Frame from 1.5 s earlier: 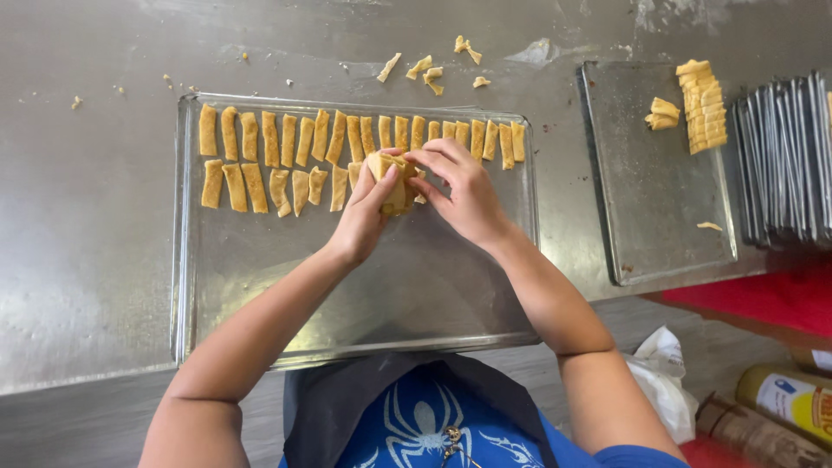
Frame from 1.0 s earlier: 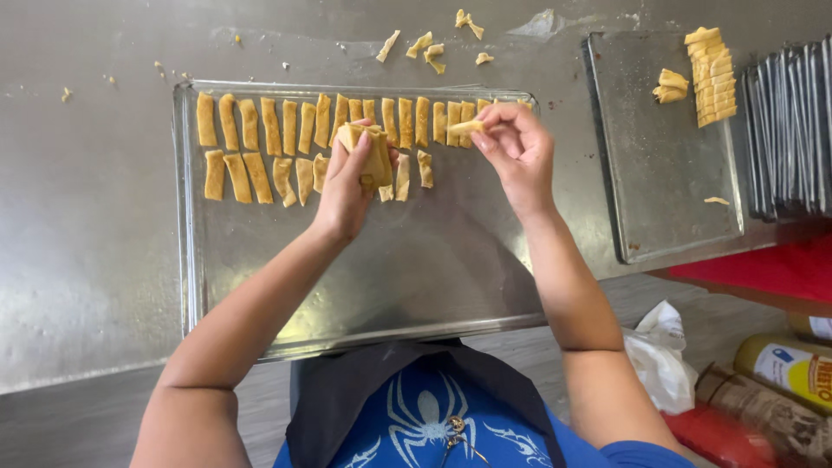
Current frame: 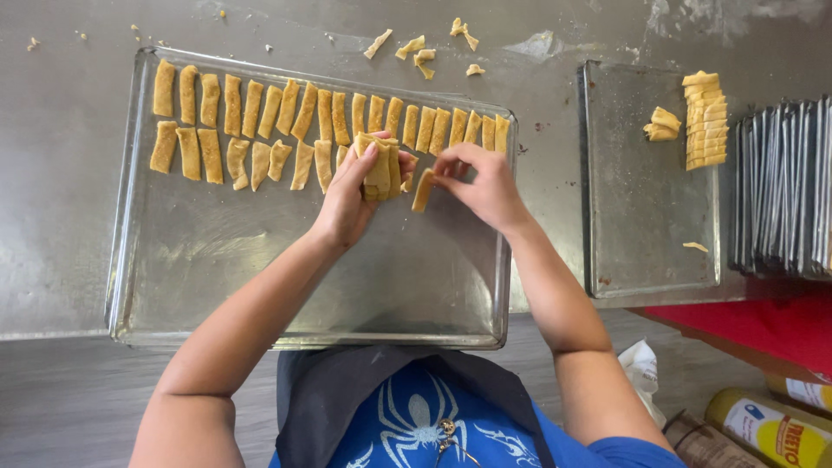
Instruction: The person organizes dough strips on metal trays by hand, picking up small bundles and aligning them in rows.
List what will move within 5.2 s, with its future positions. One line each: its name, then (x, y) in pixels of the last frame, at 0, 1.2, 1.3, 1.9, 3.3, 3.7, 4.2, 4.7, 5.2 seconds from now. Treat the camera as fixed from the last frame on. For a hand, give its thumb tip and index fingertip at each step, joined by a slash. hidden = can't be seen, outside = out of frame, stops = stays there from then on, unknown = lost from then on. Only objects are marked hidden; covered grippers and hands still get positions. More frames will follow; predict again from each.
bundle of dough strips: (378, 166) (419, 172) (422, 173) (422, 172) (405, 156) (417, 169) (288, 156) (209, 173) (247, 179)
dough strip: (422, 190) (449, 168) stops
dough strip: hidden hidden hidden hidden hidden hidden (329, 173) (270, 193) hidden
left hand: (370, 147)/(386, 134) (416, 154)/(436, 140) (419, 155)/(439, 141) (419, 153)/(439, 137) (394, 130)/(415, 127) (404, 153)/(424, 133) (279, 145)/(285, 114) (233, 177)/(216, 149) (266, 189)/(262, 157)
right hand: (432, 178)/(436, 166) (442, 168)/(445, 147) (440, 167)/(445, 152) (450, 168)/(448, 144) (478, 183)/(483, 172) (449, 179)/(462, 158) (338, 179)/(347, 167) (277, 193)/(284, 175) (268, 186)/(272, 172)

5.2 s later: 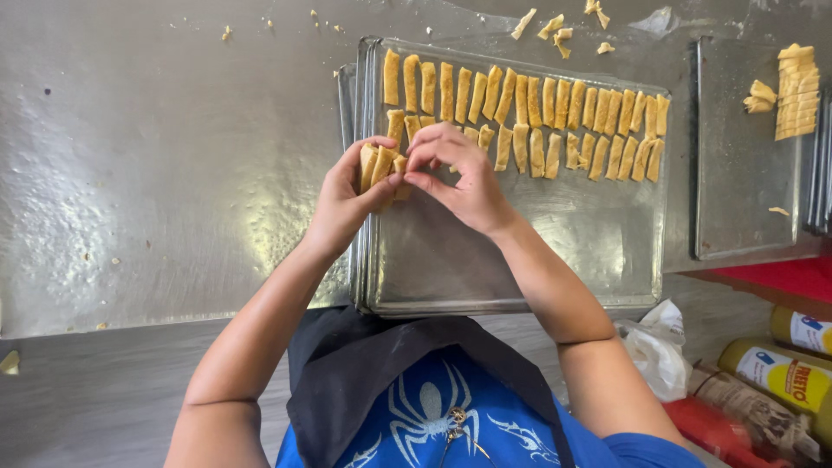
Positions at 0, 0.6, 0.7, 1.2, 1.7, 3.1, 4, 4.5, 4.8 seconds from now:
bundle of dough strips: (378, 168) (394, 179) (402, 178) (400, 170) (404, 170) (426, 168) (412, 165) (372, 198) (377, 199)
dough strip: hidden (449, 183) (382, 174) stops
dough strip: hidden hidden hidden (458, 193) (392, 179) stops
dough strip: hidden hidden hidden hidden (451, 210) hidden hidden (399, 180) (399, 180)
left hand: (398, 178)/(392, 144) (396, 172)/(405, 141) (402, 174)/(409, 142) (415, 172)/(414, 139) (404, 157)/(416, 130) (427, 153)/(442, 130) (409, 145)/(426, 120) (379, 200)/(388, 190) (390, 201)/(398, 189)
right hand: (406, 176)/(412, 162) (435, 182)/(449, 172) (436, 179)/(448, 163) (450, 184)/(459, 167) (458, 204)/(464, 192) (444, 164)/(449, 149) (429, 158)/(433, 137) (454, 184)/(460, 173) (456, 180)/(462, 169)

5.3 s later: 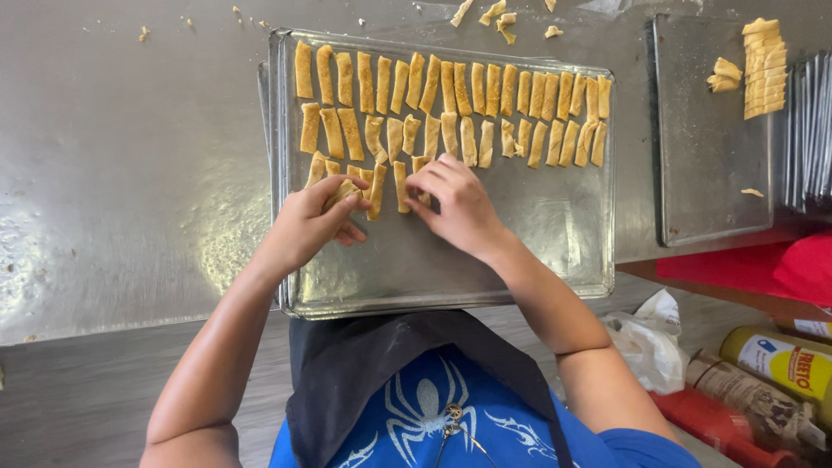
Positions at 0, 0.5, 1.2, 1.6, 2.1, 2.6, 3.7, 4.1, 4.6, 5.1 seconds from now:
bundle of dough strips: (346, 195) (356, 193) (395, 185) (377, 162) (389, 176) (408, 164) (402, 160) (397, 169) (402, 198) (427, 198)
dough strip: hidden hidden hidden (439, 157) (428, 186) hidden hidden hidden hidden hidden
dough strip: hidden hidden hidden hidden hidden hidden (447, 185) (448, 210) (445, 192) (453, 186)
left hand: (355, 196)/(365, 185) (365, 194)/(374, 184) (397, 169)/(416, 147) (368, 154)/(376, 127) (385, 158)/(399, 142) (404, 155)/(416, 142) (391, 141)/(394, 133) (404, 176)/(401, 163) (409, 204)/(402, 185) (428, 203)/(423, 191)
right hand: (407, 202)/(409, 188) (392, 216)/(390, 195) (409, 184)/(409, 159) (461, 149)/(467, 144) (428, 162)/(436, 152) (423, 161)/(432, 150) (464, 187)/(467, 172) (456, 199)/(452, 189) (441, 220)/(443, 202) (445, 213)/(445, 198)

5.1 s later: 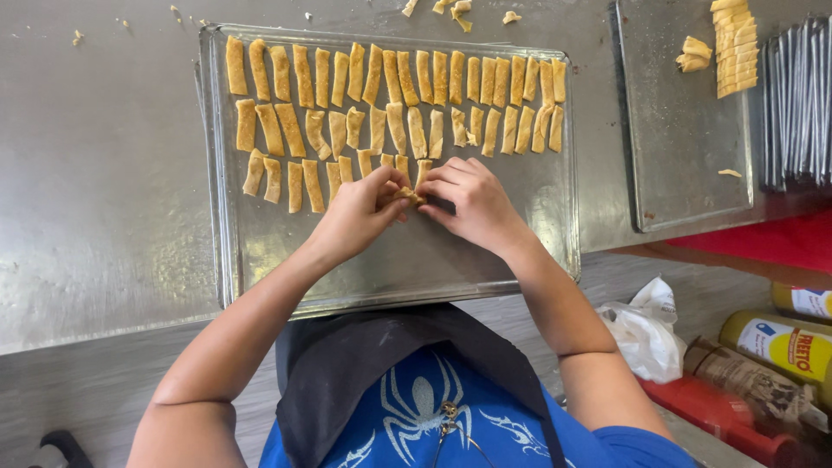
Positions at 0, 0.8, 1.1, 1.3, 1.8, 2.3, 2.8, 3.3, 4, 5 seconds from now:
bundle of dough strips: (406, 195) (393, 203) (394, 197) (415, 187) (424, 184) (421, 176) (428, 182) (432, 168) hidden hidden
small bundle of dough strips: (694, 55) (694, 55) (694, 55) (694, 55) (694, 55) (694, 55) (694, 55) (694, 55) hidden (644, 95)
dough strip: hidden (438, 165) (451, 156) (446, 188) hidden hidden hidden hidden hidden hidden
dough strip: hidden hidden hidden hidden (448, 206) (445, 176) hidden hidden hidden hidden
dough strip: hidden hidden hidden hidden hidden hidden hidden (487, 190) (568, 163) (568, 163)
left hand: (407, 200)/(401, 188) (400, 208)/(394, 192) (404, 203)/(396, 188) (416, 193)/(417, 178) (418, 169)/(432, 164) (422, 166)/(428, 157) (427, 163)/(437, 159) (424, 165)/(421, 153) (441, 153)/(444, 142) (552, 225)/(560, 207)
right hand: (425, 208)/(424, 193) (447, 167)/(448, 159) (464, 160)/(466, 150) (449, 219)/(450, 200) (463, 206)/(470, 201) (449, 161)/(449, 145) (441, 176)/(447, 162) (473, 196)/(480, 184) (494, 172)/(504, 169) (630, 118)/(654, 73)

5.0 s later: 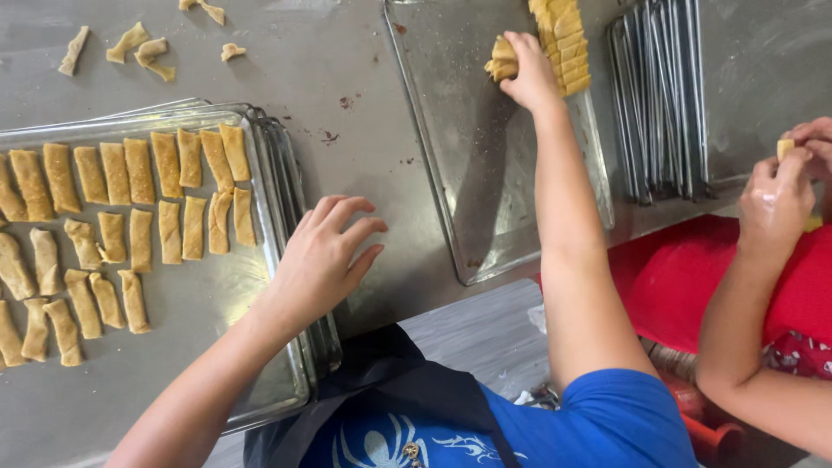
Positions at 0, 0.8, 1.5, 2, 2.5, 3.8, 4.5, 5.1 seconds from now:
small bundle of dough strips: (504, 58) (244, 279) (143, 301) (173, 318) (157, 315) (191, 310) (189, 304) (231, 290)
dough strip: hidden (335, 283) (358, 245) (358, 245) (406, 230) hidden hidden hidden
dough strip: hidden hidden hidden hidden hidden hidden (307, 216) (292, 234)
left hand: (378, 249)/(380, 229) (287, 265)/(288, 228) (201, 275)/(199, 250) (237, 288)/(228, 260) (212, 286)/(205, 261) (230, 284)/(226, 254) (230, 281)/(228, 249) (267, 272)/(276, 246)
right hand: (505, 84)/(512, 31) (307, 264)/(271, 224) (274, 264)/(257, 250) (249, 249)/(241, 216) (418, 233)/(410, 214) (391, 148)/(381, 141) (319, 221)/(312, 215) (268, 278)/(249, 255)

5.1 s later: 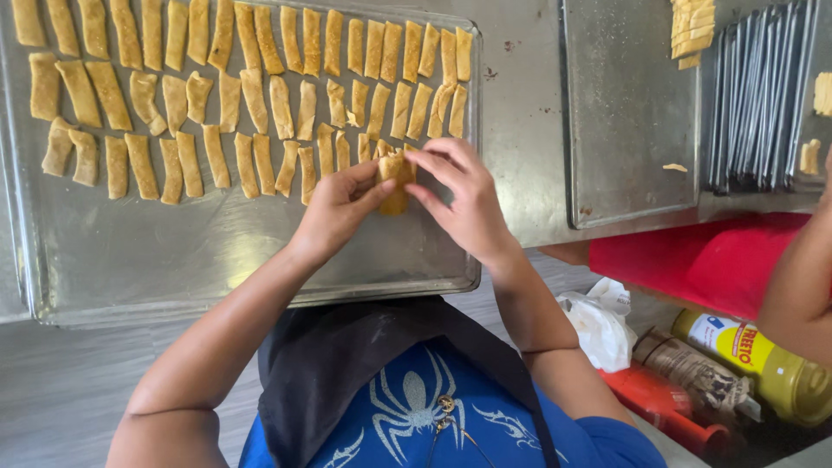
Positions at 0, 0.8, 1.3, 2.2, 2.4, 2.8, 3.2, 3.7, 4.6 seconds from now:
small bundle of dough strips: (394, 182) (377, 167) (395, 166) (375, 188) (218, 170) (284, 191) (255, 170) (274, 192) hidden
dough strip: (427, 157) (402, 175) hidden hidden hidden hidden hidden hidden hidden
dough strip: hidden (425, 206) (532, 152) stops
dough strip: hidden hidden (431, 173) (550, 148) stops
dough strip: hidden hidden hidden (377, 190) (257, 227) (237, 205) stops
dough strip: hidden hidden hidden hidden hidden hidden (292, 220) (277, 189) (277, 189)
left hand: (391, 186)/(399, 167) (374, 161)/(389, 149) (396, 162)/(402, 146) (369, 176)/(374, 151) (213, 164)/(206, 144) (272, 189)/(267, 174) (247, 163)/(247, 157) (294, 195)/(284, 179) (384, 196)/(399, 164)
right hand: (411, 186)/(412, 157) (434, 195)/(441, 179) (431, 181)/(436, 170) (383, 193)/(399, 184) (301, 225)/(300, 212) (283, 196)/(270, 161) (306, 210)/(303, 197) (319, 193)/(323, 183) (401, 206)/(408, 199)

